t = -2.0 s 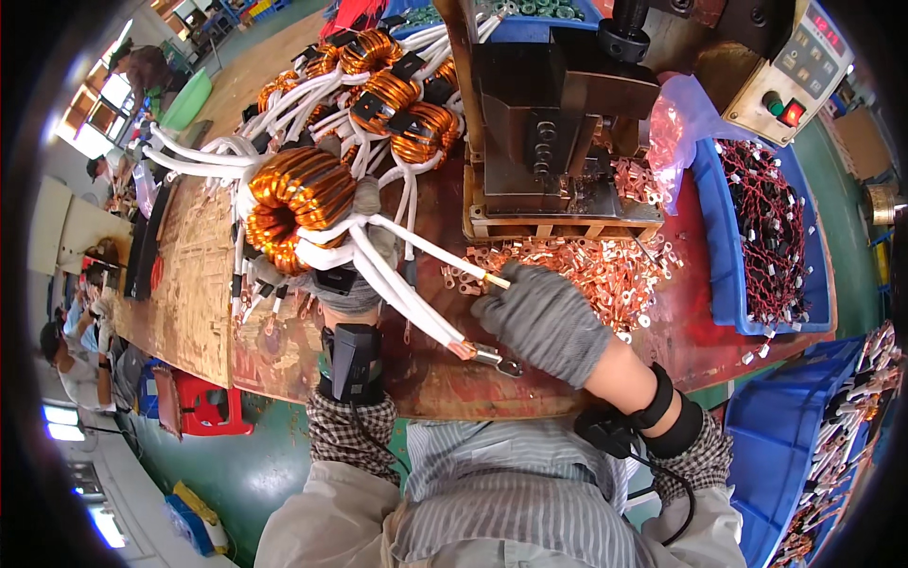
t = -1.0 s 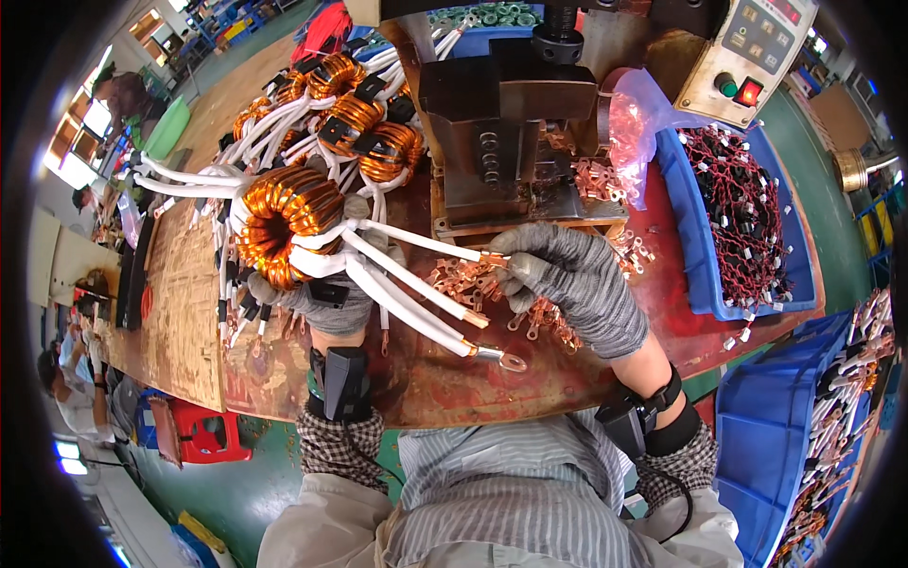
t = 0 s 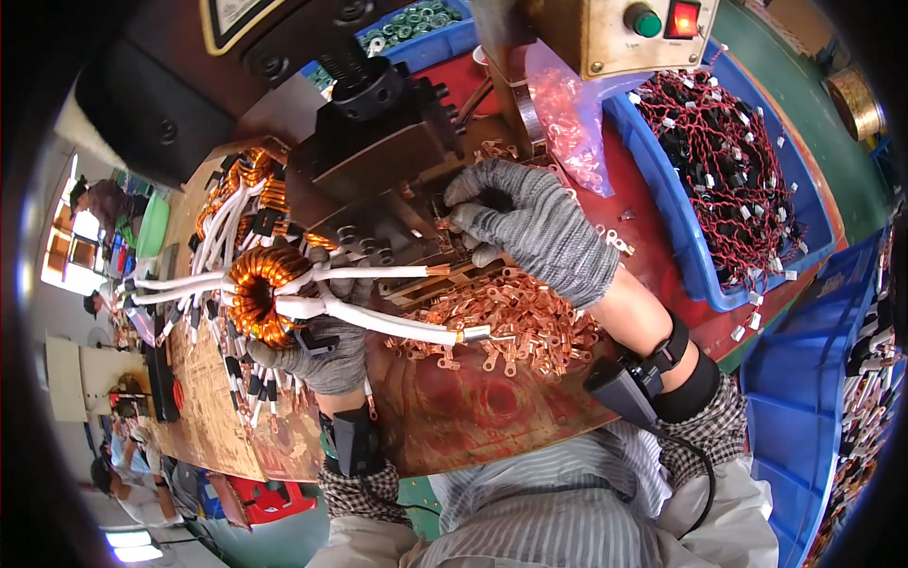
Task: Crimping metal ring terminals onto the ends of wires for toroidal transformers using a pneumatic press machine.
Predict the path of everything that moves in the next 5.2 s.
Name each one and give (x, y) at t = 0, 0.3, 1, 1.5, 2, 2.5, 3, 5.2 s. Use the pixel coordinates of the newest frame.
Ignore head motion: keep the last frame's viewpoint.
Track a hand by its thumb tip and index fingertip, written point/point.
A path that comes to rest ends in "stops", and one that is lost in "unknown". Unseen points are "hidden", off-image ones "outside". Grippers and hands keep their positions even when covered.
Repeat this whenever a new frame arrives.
copper toroidal coil with white leads: (270, 294) (268, 294) (266, 296) (261, 298) (270, 317) (273, 308) (278, 300) (317, 298)
black ring sensor with red-black wire: hidden hidden hidden hidden hidden hidden (810, 222) (490, 356)
left hand: (245, 354)/(289, 254) (247, 353)/(295, 262) (244, 352)/(285, 267) (246, 317)/(275, 247) (253, 350)/(278, 275) (249, 371)/(284, 290) (251, 368)/(305, 277) (335, 336)/(332, 298)
right hand: (459, 215)/(450, 202) (462, 215)/(459, 202) (503, 170)/(504, 164) (535, 149)/(535, 147) (716, 140)/(702, 119) (795, 84)/(793, 88) (838, 174)/(827, 151) (510, 381)/(518, 337)

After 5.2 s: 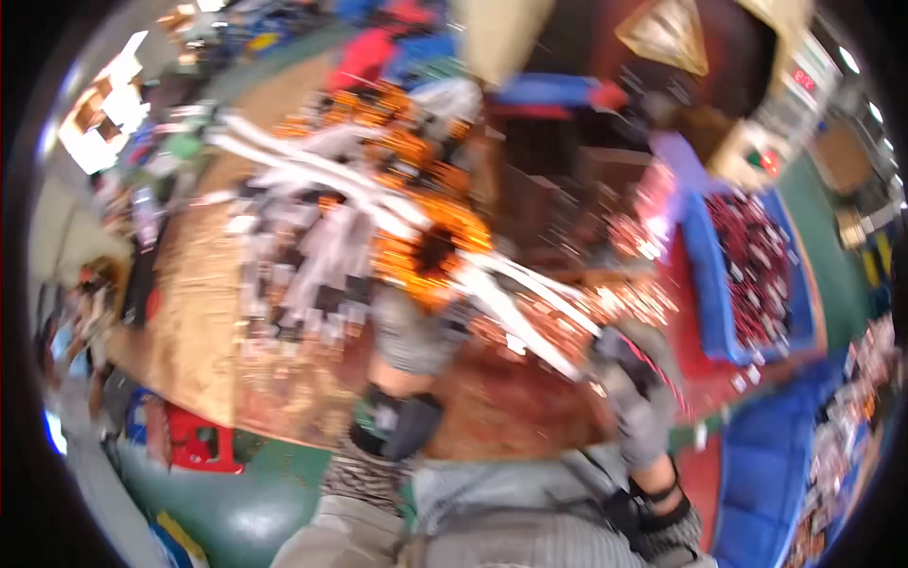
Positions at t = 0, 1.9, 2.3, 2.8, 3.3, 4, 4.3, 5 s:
copper toroidal coil with white leads: (431, 251) (529, 377) (364, 252) (379, 238) (379, 233) (413, 227) (413, 224) (417, 245)
black ring sensor with red-black wire: (610, 345) hidden (444, 288) (433, 259) (448, 257) (483, 251) stops
copper ring terminal: hidden hidden hidden hidden hidden (601, 314) (603, 305) (601, 270)
left hand: (443, 292)/(438, 259) (471, 413)/(525, 344) (351, 284)/(420, 213) (322, 279)/(403, 197) (324, 268)/(378, 196) (361, 261)/(408, 207) (364, 257)/(405, 209) (394, 286)/(407, 226)
right hand: (627, 365)/(632, 337) (585, 307)/(579, 293) (602, 383)/(616, 342) (635, 331)/(639, 302) (572, 386)/(580, 364) (608, 322)/(599, 303) (612, 312)/(603, 290) (617, 273)/(608, 258)

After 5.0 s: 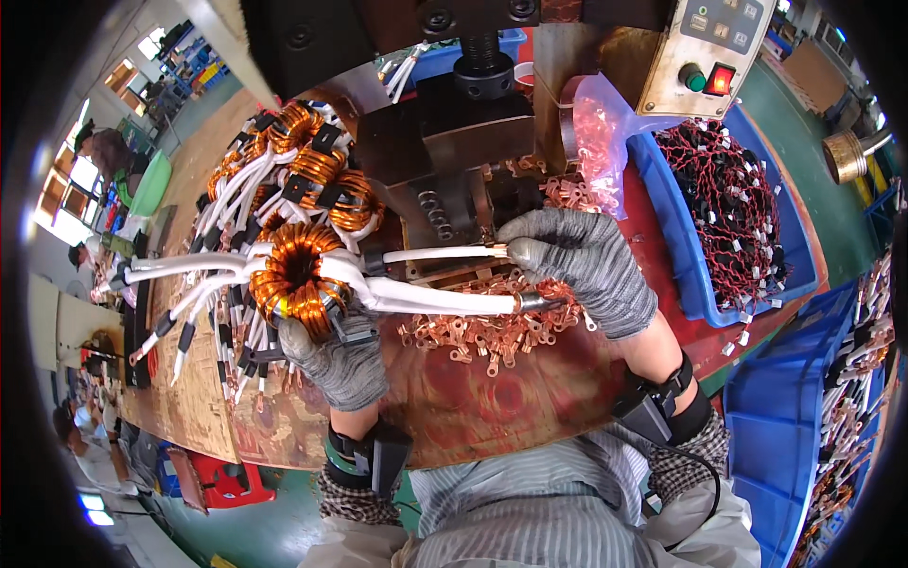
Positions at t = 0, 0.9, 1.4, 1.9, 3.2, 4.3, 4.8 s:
copper toroidal coil with white leads: (301, 278) (306, 272) (307, 279) (303, 279) (231, 364) hidden hidden
copper ring terminal: (501, 251) (496, 242) (485, 219) (482, 211) hidden hidden hidden
left hand: (281, 329)/(294, 260) (277, 315)/(294, 258) (298, 310)/(293, 256) (287, 307)/(293, 257) (344, 365)/(306, 258) (318, 398)/(301, 327) (290, 171)/(269, 156)
right hand: (520, 251)/(509, 234) (524, 239)/(516, 229) (502, 213)/(497, 202) (500, 210)/(498, 201) (301, 469)/(244, 441) unknown

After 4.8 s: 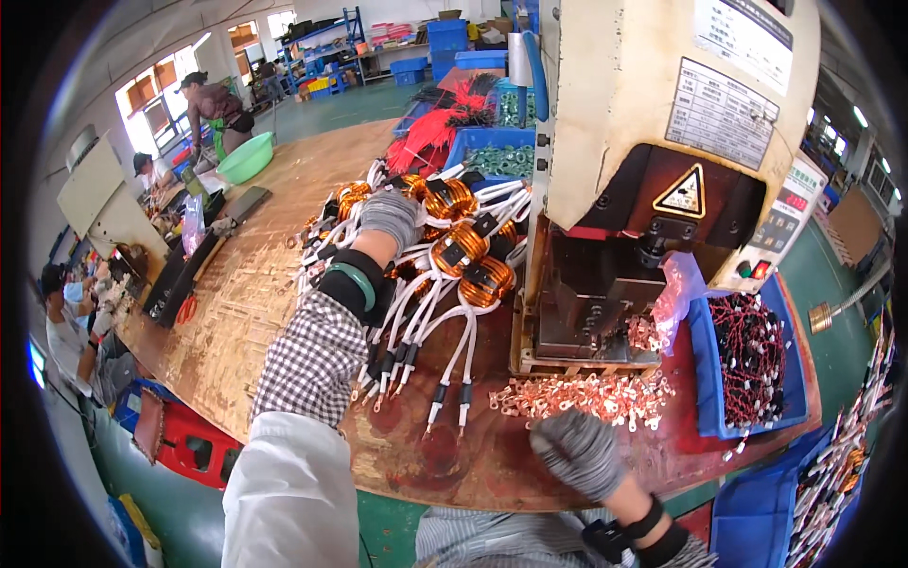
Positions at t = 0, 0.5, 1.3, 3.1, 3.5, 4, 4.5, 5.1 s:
copper toroidal coil with white leads: (448, 199) (354, 123) (437, 520) (438, 364) (440, 361) hidden hidden (470, 357)
black ring sensor with red-black wire: hidden hidden hidden hidden hidden hidden (765, 311) (805, 313)
left hand: (419, 231)/(402, 208) (326, 160)/(311, 175) (348, 527)/(336, 489) (412, 381)/(473, 365) (377, 399)/(467, 357) unknown
right hand: (538, 440)/(541, 426) (534, 435)/(539, 424) (498, 514)/(495, 485) (745, 353)/(750, 343) (748, 343)/(754, 321) (747, 310)/(758, 298) (758, 311)/(765, 313) (831, 321)/(825, 315)

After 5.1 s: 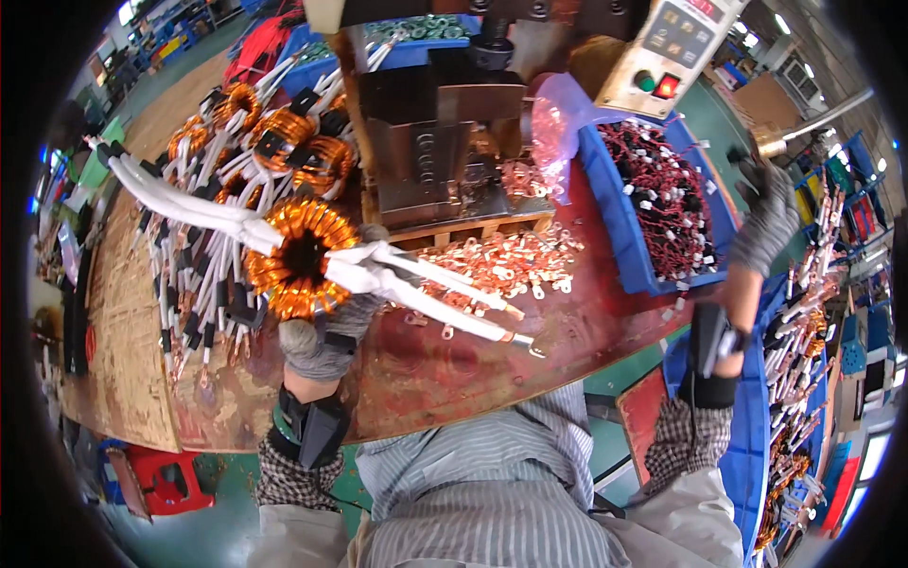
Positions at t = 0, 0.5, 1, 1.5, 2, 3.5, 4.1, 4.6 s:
copper toroidal coil with white leads: (302, 257) (298, 258) (303, 259) (306, 261) (321, 264) (333, 317) (323, 296) (280, 268)
black ring sensor with red-black wire: (738, 156) (532, 304) (534, 301) (518, 298) (502, 295) (473, 399) (450, 385) (436, 318)
left hand: (287, 330)/(350, 232) (279, 324)/(338, 232) (292, 331)/(342, 236) (283, 329)/(347, 242) (301, 307)/(363, 247) (322, 369)/(364, 330) (378, 320)/(315, 311) (357, 267)/(304, 266)
right hand: (773, 168)/(763, 161) (591, 289)/(575, 291) (598, 290)/(582, 291) (520, 326)/(534, 276) (512, 319)/(517, 275) (392, 239)/(402, 216) (468, 215)/(483, 200) (453, 342)/(467, 324)

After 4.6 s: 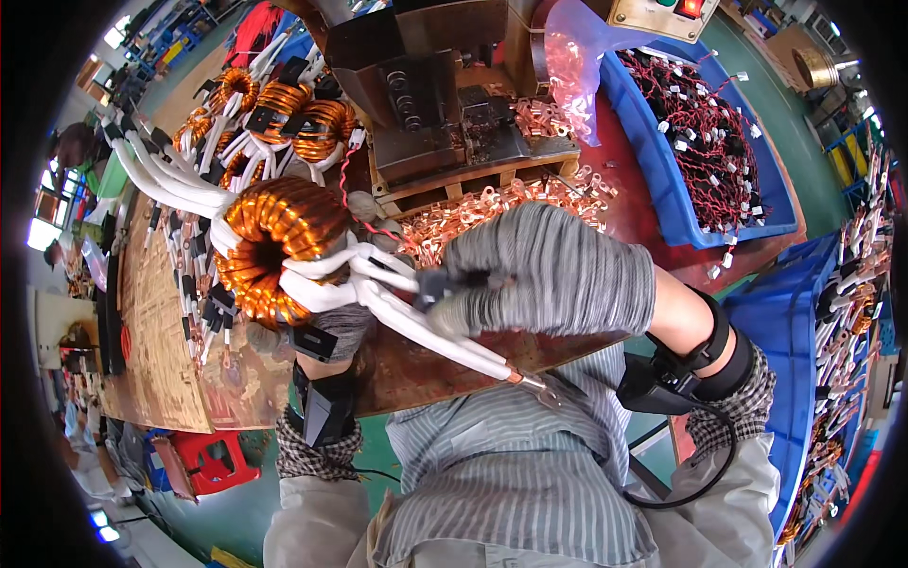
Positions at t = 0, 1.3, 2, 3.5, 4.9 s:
copper toroidal coil with white leads: (279, 247) (237, 240) (242, 226) (243, 198) (241, 201)
black ring sensor with red-black wire: (433, 288) (326, 242) (324, 220) (316, 175) (313, 173)
copper ring terminal: hidden hidden (460, 225) (445, 137) (430, 143)
left hand: (360, 235)/(306, 241) (186, 307)/(239, 206) (195, 296)/(235, 201) (204, 263)/(241, 174) (201, 257)/(239, 179)
right hand: (450, 316)/(474, 291) (478, 288)/(484, 257) (490, 237)/(470, 214) (462, 126)/(459, 120) (515, 86)/(509, 90)

